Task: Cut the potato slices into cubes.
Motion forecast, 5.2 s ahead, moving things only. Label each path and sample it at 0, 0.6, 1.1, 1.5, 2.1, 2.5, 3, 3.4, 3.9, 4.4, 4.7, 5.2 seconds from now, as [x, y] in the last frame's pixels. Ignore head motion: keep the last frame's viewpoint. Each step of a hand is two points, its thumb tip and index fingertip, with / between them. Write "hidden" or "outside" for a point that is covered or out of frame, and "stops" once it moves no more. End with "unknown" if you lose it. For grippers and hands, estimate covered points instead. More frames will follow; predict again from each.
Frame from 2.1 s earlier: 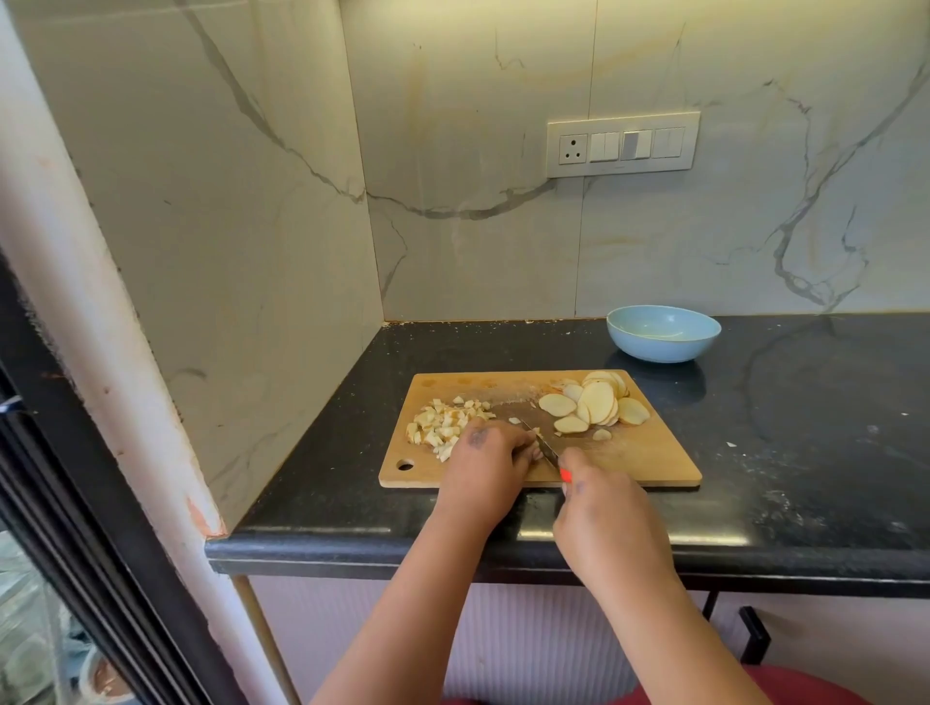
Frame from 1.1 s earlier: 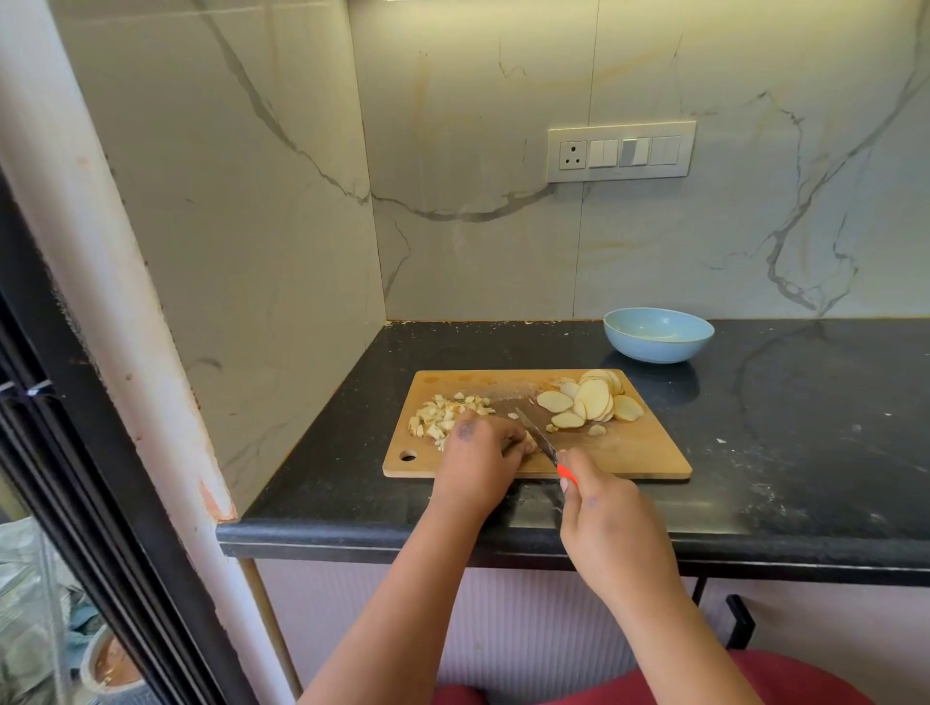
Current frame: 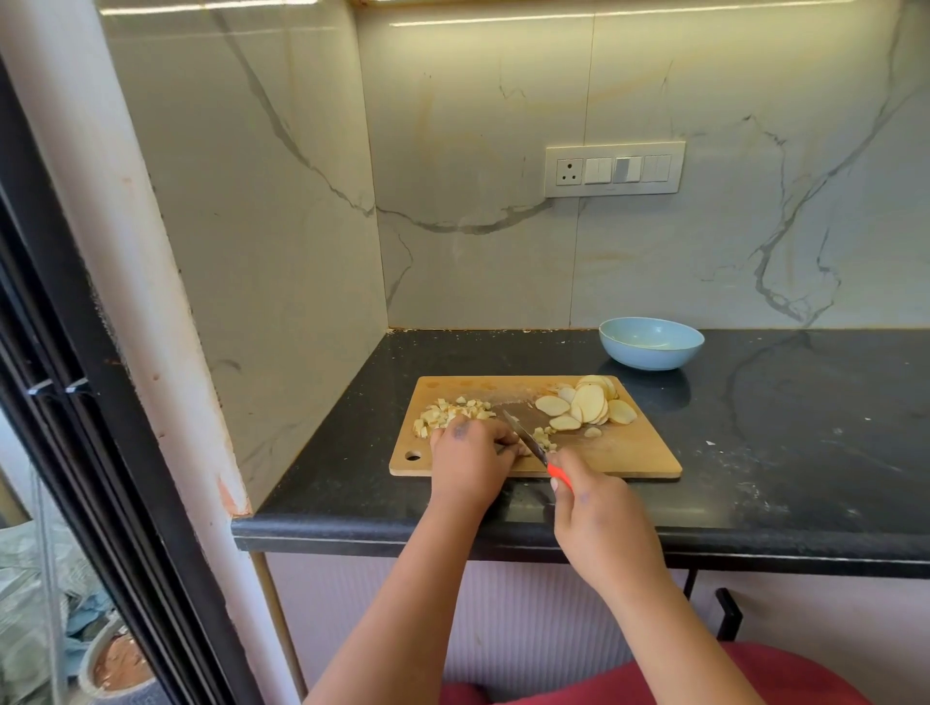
red-handled knife: [543, 456] [531, 450] [606, 476] [572, 389] [591, 395] [592, 395] [591, 398] [588, 397] [595, 394] [606, 393] stops
oval potato slice: [552, 406] [552, 406] [552, 406] [552, 406] [552, 406] [552, 406] [552, 406] [552, 406] [552, 406] [556, 405] [556, 406] [535, 397]
left hand: [519, 434]/[515, 431] [515, 435]/[514, 434] [517, 434]/[512, 434] [509, 429]/[498, 433] [504, 421]/[503, 416] [581, 436]/[545, 420] [524, 403]/[517, 397] [482, 361]/[489, 363] [491, 372]/[494, 370] [553, 396]/[541, 380] [549, 399]/[547, 385] [534, 368]/[532, 373]
right hand: [556, 478]/[549, 462] [553, 474]/[536, 448] [622, 481]/[615, 482] [579, 412]/[573, 397] [598, 413]/[595, 394] [600, 413]/[597, 396] [595, 414]/[595, 397] [593, 416]/[593, 400] [599, 413]/[599, 397] [609, 412]/[609, 393] stops

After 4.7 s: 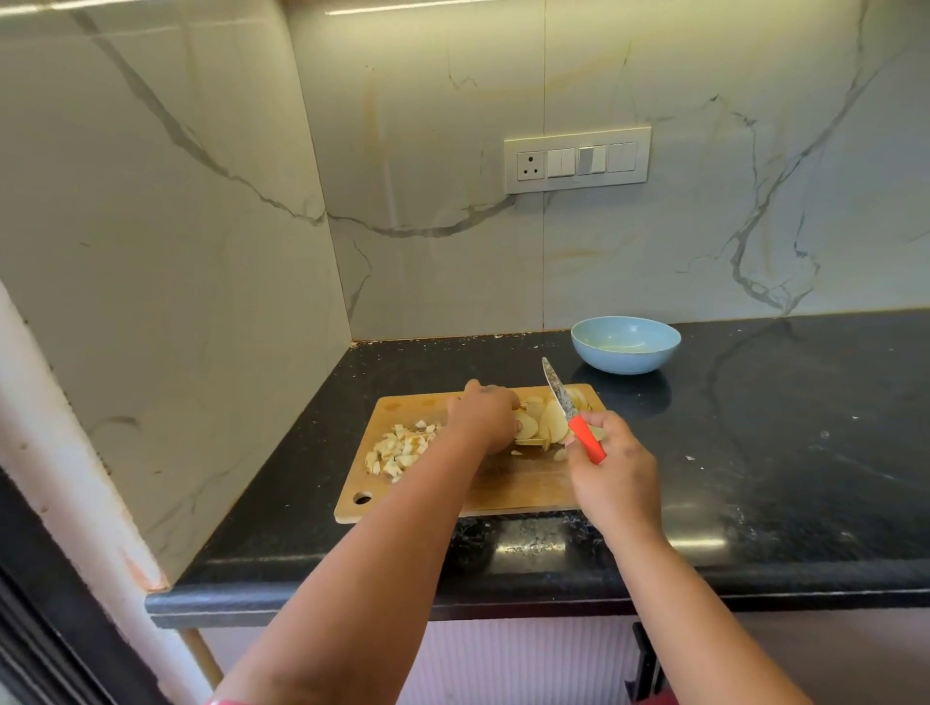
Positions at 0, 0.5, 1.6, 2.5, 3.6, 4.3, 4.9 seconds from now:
red-handled knife: [571, 413] [572, 412] [540, 497] [553, 503] [522, 488] [530, 498] [515, 484]
oval potato slice: [525, 424] [493, 424] [504, 478] stops
left hand: [517, 417]/[515, 400] [492, 392]/[491, 397] [516, 479]/[494, 458] [508, 479]/[496, 463] [489, 476]/[500, 469] [473, 477]/[493, 476] [476, 478]/[495, 475]
right hand: [574, 434]/[576, 412] [577, 435]/[576, 417] [554, 507]/[544, 492] [580, 512]/[563, 505] [546, 521]/[531, 489] [546, 511]/[533, 497] [540, 524]/[523, 492]

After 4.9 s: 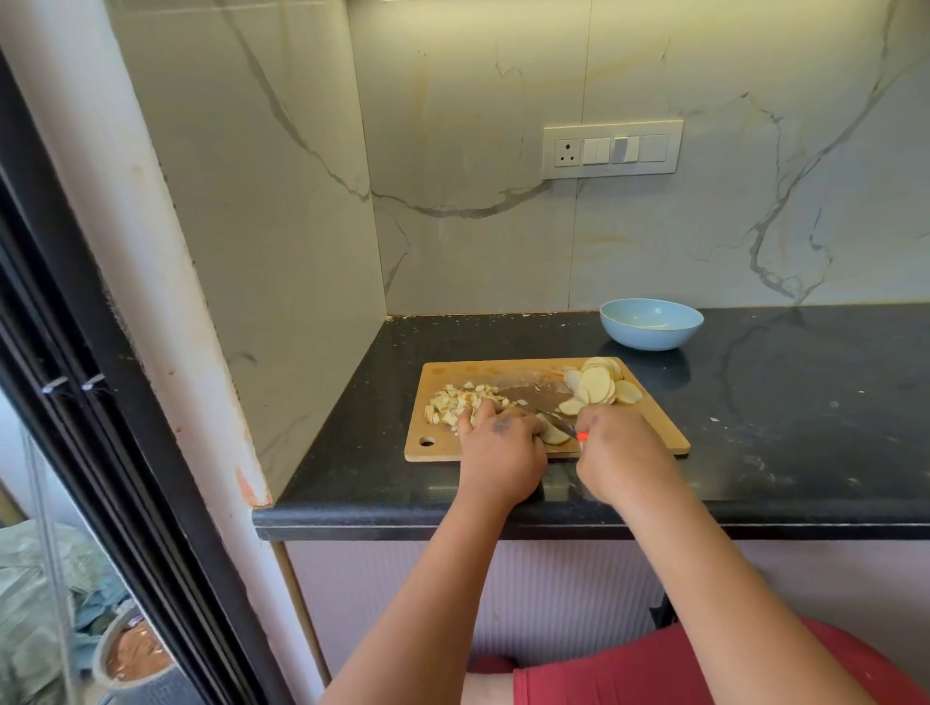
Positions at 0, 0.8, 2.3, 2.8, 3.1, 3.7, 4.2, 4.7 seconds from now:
red-handled knife: [570, 429] [612, 444] [564, 439] [644, 390] [622, 400] [634, 441] [590, 456] [584, 446]
left hand: [530, 427]/[543, 427] [518, 426]/[532, 423] [519, 427]/[532, 431] [529, 427]/[527, 421] [579, 416]/[546, 419] [558, 441]/[559, 413] [556, 434]/[550, 421] [556, 435]/[548, 429]
right hand: [592, 461]/[576, 436] [627, 448]/[612, 447] [596, 477]/[573, 442] [655, 393]/[643, 390] [636, 421]/[628, 398] [653, 469]/[639, 447] [609, 484]/[595, 468] [597, 477]/[585, 463]

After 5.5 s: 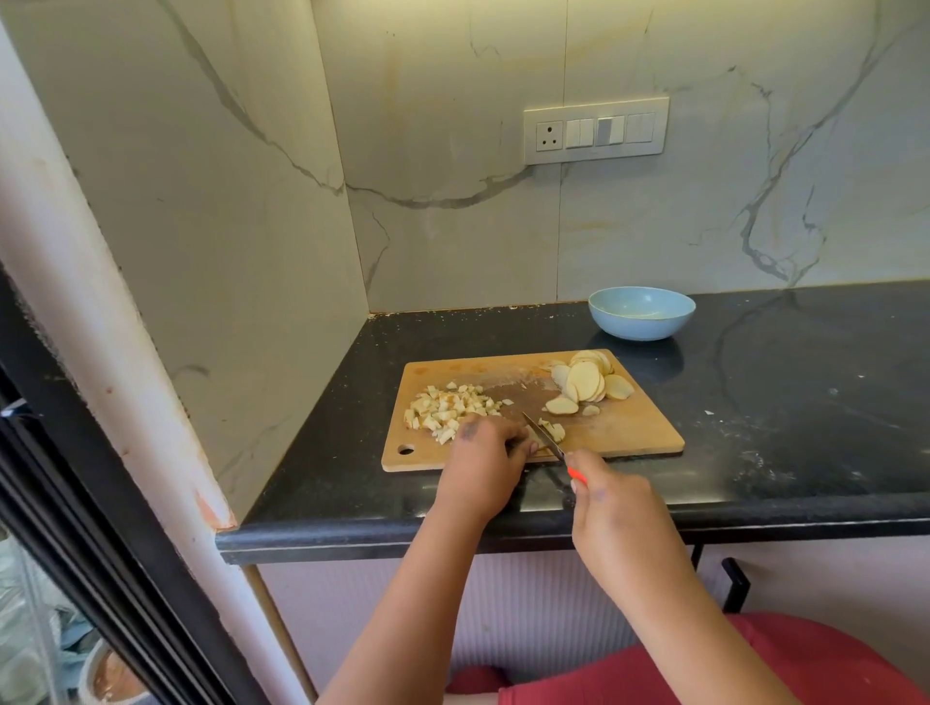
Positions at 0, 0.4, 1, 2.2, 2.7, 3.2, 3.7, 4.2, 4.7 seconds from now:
red-handled knife: [561, 455] [561, 448] [552, 445] [528, 447] [565, 448] [536, 457] [624, 435] [604, 378] [584, 396]
left hand: [531, 436]/[525, 427] [530, 436]/[524, 437] [520, 434]/[520, 436] [503, 434]/[510, 443] [505, 439]/[499, 428] [502, 442]/[495, 431] [495, 437]/[496, 429] [586, 431]/[552, 412] [527, 384]/[521, 383]
right hand: [587, 485]/[570, 477] [576, 478]/[562, 461] [576, 478]/[562, 464] [562, 483]/[543, 472] [580, 461]/[564, 455] [554, 474]/[539, 468] [638, 440]/[627, 436] [617, 390]/[607, 378] [598, 407]/[584, 393]

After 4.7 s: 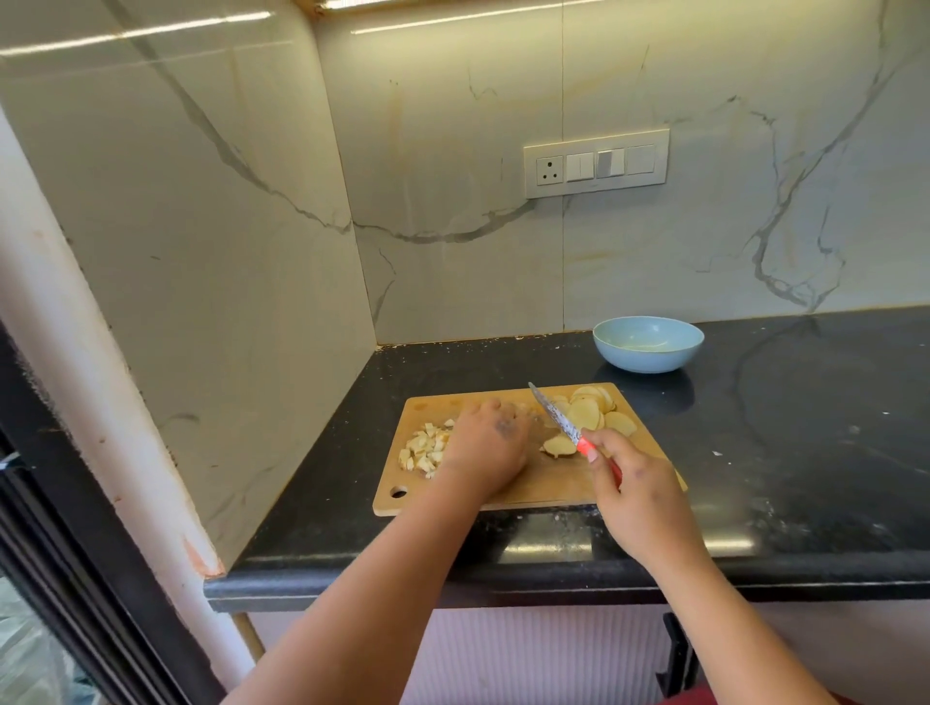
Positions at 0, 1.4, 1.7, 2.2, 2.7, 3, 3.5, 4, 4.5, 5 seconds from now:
red-handled knife: [578, 438] [601, 422] [600, 425] [578, 480] [545, 463] [557, 479] [556, 475] [542, 470] [563, 479] [629, 496]
small potato slice: [558, 446] [552, 440] [531, 431] [537, 465] [540, 467] [538, 467] [538, 467] [534, 469] [532, 469] [552, 468]
left hand: [522, 423]/[518, 421] [550, 428]/[550, 414] [542, 425]/[540, 415] [536, 462]/[533, 444] [541, 458]/[534, 450] [540, 459]/[528, 454] [532, 458]/[529, 452] [528, 457]/[528, 451] [518, 450]/[520, 443] [502, 431]/[509, 432]
right hand: [592, 450]/[579, 434] [616, 433]/[605, 421] [610, 434]/[604, 422] [593, 501]/[578, 485] [585, 503]/[564, 494] [584, 514]/[566, 494] [572, 504]/[561, 486] [575, 503]/[556, 496] [578, 492]/[567, 484] [650, 503]/[637, 498]

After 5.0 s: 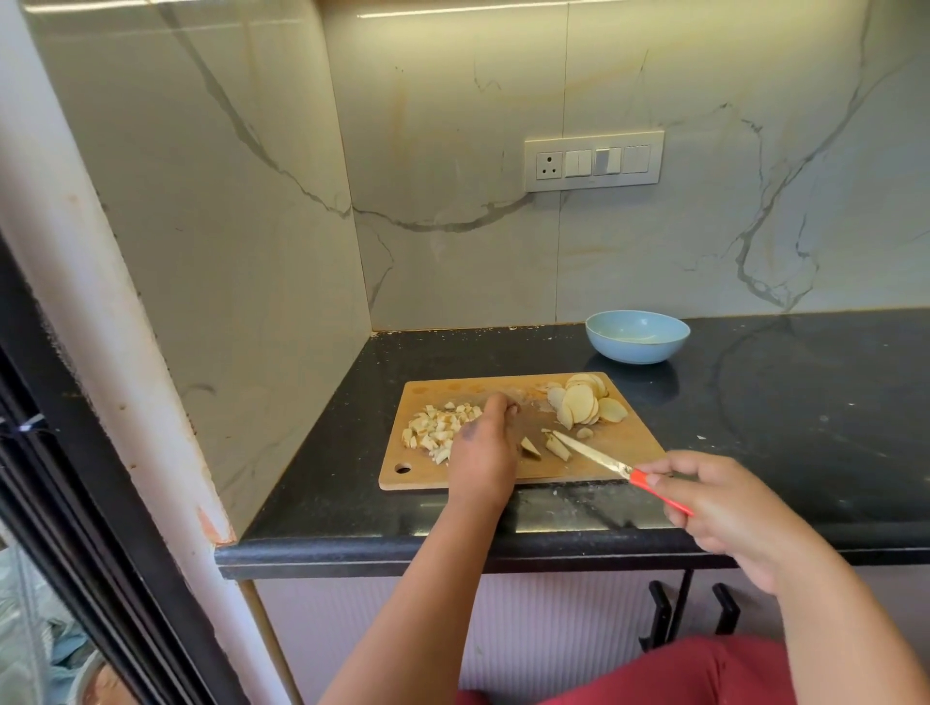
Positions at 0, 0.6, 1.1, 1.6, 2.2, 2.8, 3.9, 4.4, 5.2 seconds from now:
red-handled knife: [625, 471] [606, 413] [603, 417] [599, 459] [585, 456] [572, 465] [562, 449] [551, 458] [621, 385]
left hand: [505, 412]/[511, 413] [519, 387]/[508, 396] [563, 430]/[543, 426] [552, 442]/[543, 422] [543, 440]/[541, 423] [540, 443]/[539, 440] [533, 443]/[522, 418] [528, 442]/[507, 410] [541, 414]/[524, 413]
right hand: [644, 478]/[631, 473] [614, 421]/[606, 412] [613, 428]/[603, 417] [615, 476]/[601, 458] [599, 471]/[585, 454] [586, 487]/[573, 464] [574, 473]/[567, 461] [567, 469]/[552, 460] [628, 395]/[624, 386]

